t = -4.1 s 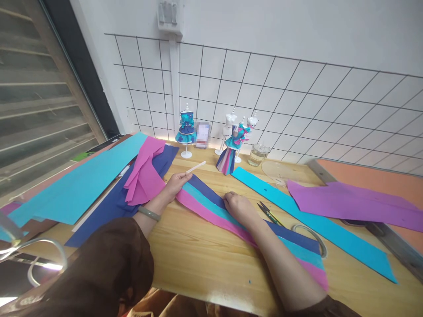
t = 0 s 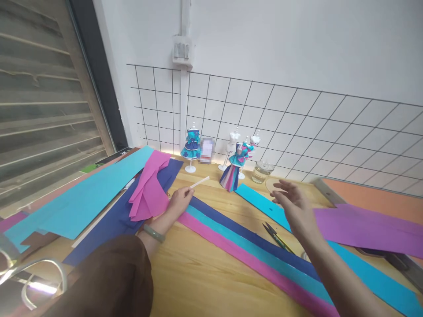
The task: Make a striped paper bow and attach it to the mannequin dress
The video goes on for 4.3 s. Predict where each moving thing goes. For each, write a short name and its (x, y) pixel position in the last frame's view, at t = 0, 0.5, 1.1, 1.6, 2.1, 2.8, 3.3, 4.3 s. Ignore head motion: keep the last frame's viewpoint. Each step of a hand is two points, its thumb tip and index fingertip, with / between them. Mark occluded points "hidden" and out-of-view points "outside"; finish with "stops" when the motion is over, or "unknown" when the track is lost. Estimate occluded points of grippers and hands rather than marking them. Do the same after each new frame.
white mini mannequin with pink paper scraps: (254, 143) (254, 143) (252, 146) (277, 148) (223, 198) (210, 196) (216, 199) (223, 202)
black and yellow thread snips: (277, 237) (277, 237) (277, 237) (277, 237) (277, 237) (272, 230) (230, 223) (231, 220)
thin white strip: (199, 182) (199, 181) (199, 181) (199, 181) (191, 187) stops
left hand: (194, 190)/(194, 195) (190, 185)/(188, 196) (190, 184)/(191, 194) (192, 186)/(192, 191) (223, 212)/(228, 215) (212, 200)/(218, 203) (215, 203)/(217, 216) (220, 209)/(219, 220)
right hand: (275, 190)/(278, 182) (248, 172)/(249, 168) (241, 165)/(240, 167) (263, 165)/(262, 171) (214, 222)/(215, 232) (279, 235)/(276, 240) (233, 211)/(229, 217) (226, 220)/(223, 219)

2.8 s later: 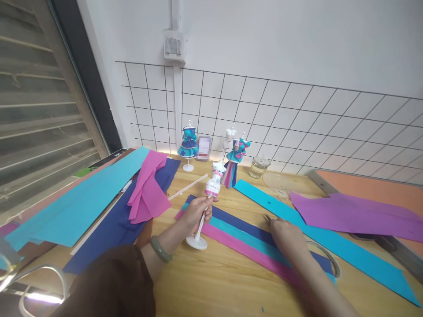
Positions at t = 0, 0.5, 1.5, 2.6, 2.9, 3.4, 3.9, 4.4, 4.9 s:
white mini mannequin with pink paper scraps: (211, 194) (217, 196) (224, 199) (222, 200) (221, 199) (221, 200) stops
black and yellow thread snips: (271, 223) (232, 219) (232, 216) (230, 213) (228, 212) (231, 213) (231, 213) (227, 211) (226, 211)
left hand: (212, 198)/(218, 200) (215, 200)/(218, 213) (221, 206)/(221, 216) (222, 209)/(221, 217) (223, 209)/(221, 217) (223, 210)/(222, 217) stops
right hand: (278, 227)/(275, 232) (234, 207)/(230, 213) (228, 217)/(224, 216) (227, 215)/(225, 216) (226, 213)/(225, 217) (227, 216)/(226, 214) (226, 215)/(225, 213) (226, 211)/(225, 218) (226, 214)/(224, 214)

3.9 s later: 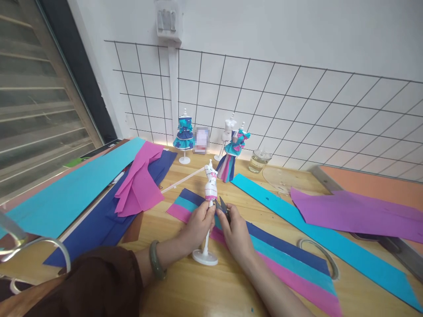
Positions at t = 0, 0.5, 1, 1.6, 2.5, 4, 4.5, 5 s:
white mini mannequin with pink paper scraps: (211, 196) (210, 198) (210, 199) (208, 197) (225, 210) (224, 209) (222, 210) (226, 208)
black and yellow thread snips: (224, 209) (220, 207) (219, 207) (231, 202) (251, 213) stops
left hand: (216, 207)/(215, 214) (216, 208)/(216, 214) (215, 208)/(216, 215) (210, 201)/(214, 210) (224, 218)/(219, 229) (217, 210)/(215, 221) (216, 210)/(211, 220) (207, 197)/(211, 207)
right hand: (219, 211)/(219, 209) (219, 207)/(217, 214) (219, 210)/(217, 210) (229, 204)/(228, 202) (232, 205)/(226, 213) (225, 206)/(222, 211) (226, 206)/(224, 215) (233, 204)/(226, 207)

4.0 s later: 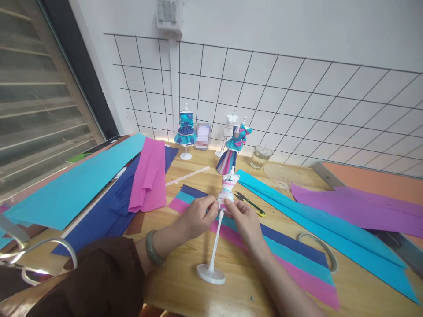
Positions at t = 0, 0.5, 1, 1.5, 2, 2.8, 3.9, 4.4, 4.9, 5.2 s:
white mini mannequin with pink paper scraps: (225, 203) (223, 204) (227, 202) (224, 203) (227, 202) (245, 196) (236, 200) (233, 204) stops
left hand: (218, 204)/(216, 214) (217, 204)/(212, 214) (208, 191)/(212, 201) (219, 200)/(213, 212) (215, 194)/(218, 204) (218, 199)/(221, 204) (215, 209)/(217, 214) (221, 204)/(221, 214) (224, 211)/(224, 216) (218, 202)/(220, 215)
right hand: (226, 200)/(223, 205) (227, 200)/(225, 209) (234, 198)/(227, 202) (228, 202)/(224, 202) (236, 198)/(226, 200) (250, 192)/(242, 192) (240, 196)/(231, 198) (239, 198)/(231, 198) (238, 196)/(227, 206) (240, 196)/(225, 204)

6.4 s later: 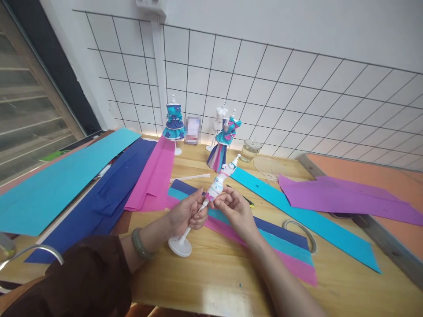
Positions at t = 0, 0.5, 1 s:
white mini mannequin with pink paper scraps: (213, 193) (209, 187) (175, 167)
left hand: (204, 192)/(212, 208) (210, 190)/(204, 197) (188, 174)/(184, 179)
right hand: (217, 200)/(219, 191) (214, 201)/(210, 195) (256, 188)/(255, 179)

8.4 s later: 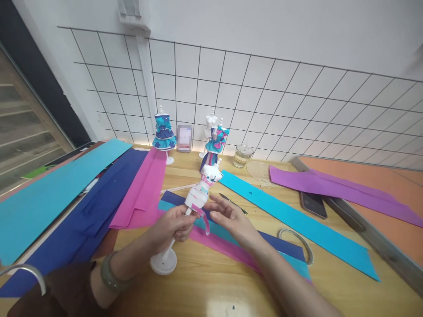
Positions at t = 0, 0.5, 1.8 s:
white mini mannequin with pink paper scraps: (194, 202) (201, 205) (203, 206)
right hand: (212, 215)/(208, 198) (208, 220)/(208, 226) (210, 224)/(213, 232)

